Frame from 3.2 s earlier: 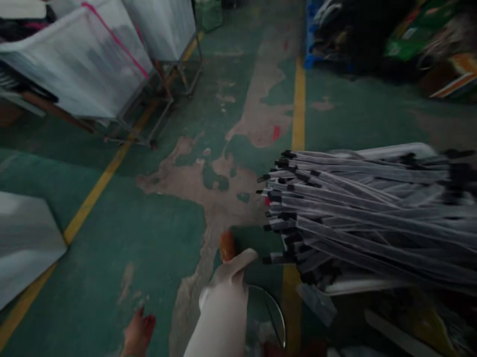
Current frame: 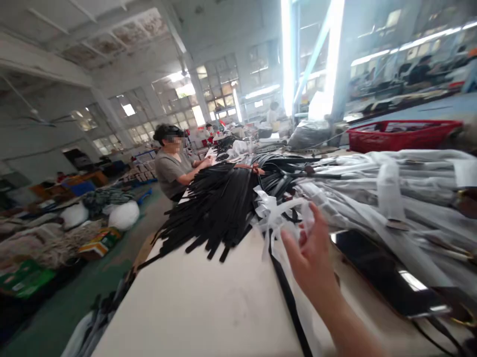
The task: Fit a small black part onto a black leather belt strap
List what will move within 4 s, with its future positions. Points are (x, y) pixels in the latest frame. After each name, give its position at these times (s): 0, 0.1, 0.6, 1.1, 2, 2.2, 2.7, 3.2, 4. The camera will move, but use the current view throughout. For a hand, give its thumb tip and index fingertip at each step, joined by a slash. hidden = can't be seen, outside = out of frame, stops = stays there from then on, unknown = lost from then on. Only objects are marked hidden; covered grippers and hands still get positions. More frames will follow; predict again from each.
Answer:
right hand: (289, 236)/(306, 211) (289, 233)/(305, 212) (278, 253)/(280, 228) (281, 241)/(273, 221) (258, 246)/(261, 243) (258, 247)/(261, 245) (257, 247)/(259, 244) (258, 248)/(260, 240) (256, 248)/(257, 244)

